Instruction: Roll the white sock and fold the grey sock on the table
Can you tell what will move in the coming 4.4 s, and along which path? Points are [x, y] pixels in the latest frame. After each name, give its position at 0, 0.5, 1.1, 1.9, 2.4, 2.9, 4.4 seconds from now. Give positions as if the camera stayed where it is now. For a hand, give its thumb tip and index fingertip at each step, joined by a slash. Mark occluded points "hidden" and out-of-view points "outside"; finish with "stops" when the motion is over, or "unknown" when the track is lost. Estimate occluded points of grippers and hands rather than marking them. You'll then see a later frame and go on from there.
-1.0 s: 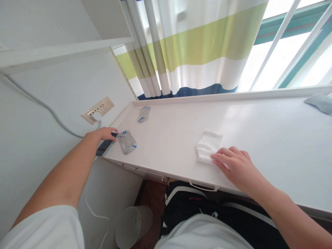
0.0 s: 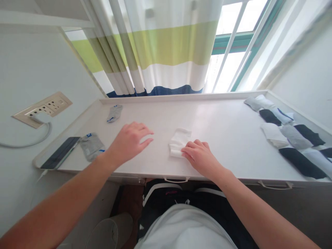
left hand: [151, 139]/[152, 136] [173, 153]/[176, 153] [177, 154]/[177, 149] [176, 149]/[177, 148] [176, 148]/[177, 147] [177, 148]/[177, 144] [180, 144]/[178, 146]
right hand: [184, 152]/[183, 157] [183, 153]/[182, 154] [186, 152]/[185, 153] [186, 151]/[184, 150] [185, 150]/[184, 147] [187, 148]/[185, 148] [188, 148]/[185, 142]

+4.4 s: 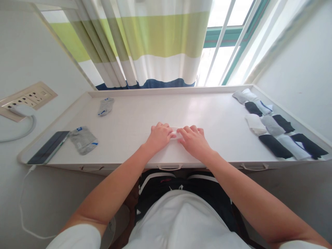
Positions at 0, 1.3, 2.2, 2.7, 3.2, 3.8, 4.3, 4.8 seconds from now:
white sock: [174, 134] [176, 131] [196, 124] [220, 109] [244, 102] [241, 108] stops
left hand: [174, 134]/[172, 137] [175, 134]/[172, 130] [197, 117]/[196, 119] [226, 100]/[220, 100] [247, 97]/[241, 94] [246, 103]/[240, 100] [246, 102]/[240, 100] [243, 101]/[236, 100]
right hand: [181, 138]/[178, 133] [181, 131]/[180, 134] [209, 119]/[201, 121] [230, 109]/[233, 109] [247, 102]/[253, 100] [247, 106]/[249, 106] [245, 106]/[249, 105] [244, 106]/[248, 106]

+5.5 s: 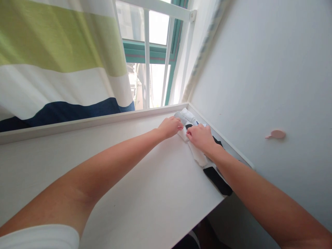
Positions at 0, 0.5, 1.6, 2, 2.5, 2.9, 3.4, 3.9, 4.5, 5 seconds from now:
left hand: [179, 128]/[181, 132] [178, 130]/[182, 131] [176, 131]/[181, 129] [156, 132]/[161, 130] outside unknown
right hand: [188, 133]/[188, 136] [189, 133]/[190, 138] [185, 135]/[187, 133] [178, 137]/[179, 133] [76, 183]/[85, 171] outside/[25, 236] outside unknown

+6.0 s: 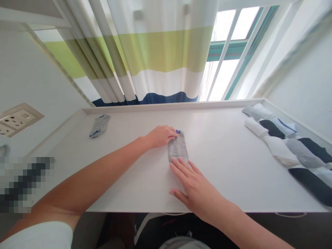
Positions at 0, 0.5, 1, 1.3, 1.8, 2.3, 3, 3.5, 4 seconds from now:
grey sock with blue trim: [100, 125] [100, 125] [100, 125] [101, 127] [115, 109] [152, 124] [179, 146] stops
left hand: [174, 137]/[178, 139] [138, 117]/[141, 120] [101, 117]/[100, 115] [105, 119]/[103, 119] [109, 104]/[113, 105] [150, 95]/[152, 99] [177, 131]/[175, 129] stops
right hand: [172, 191]/[166, 167] [167, 187]/[160, 162] [147, 174]/[135, 159] [147, 171]/[137, 159] [145, 128]/[147, 127] [159, 149]/[156, 146] [182, 161]/[184, 158] [183, 167]/[184, 162] [181, 176]/[176, 172]

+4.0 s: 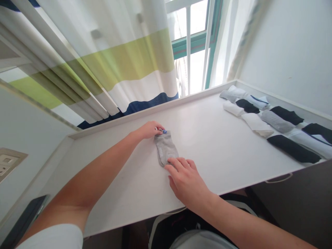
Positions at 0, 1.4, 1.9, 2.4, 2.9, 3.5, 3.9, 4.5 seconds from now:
grey sock with blue trim: [167, 148] [162, 150] [161, 150] [161, 151] [160, 152] [160, 152] stops
left hand: [163, 134]/[164, 132] [163, 133]/[163, 133] [158, 149]/[159, 151] [160, 170]/[162, 169] [160, 168]/[160, 168] [160, 166]/[161, 167] [163, 169]/[162, 166] [160, 167]/[161, 170]
right hand: [173, 175]/[167, 173] [161, 185]/[156, 169] [172, 173]/[165, 168] [172, 168]/[168, 169] [170, 165]/[169, 167] [167, 168]/[166, 166] [167, 166]/[167, 169] [166, 168]/[166, 170]

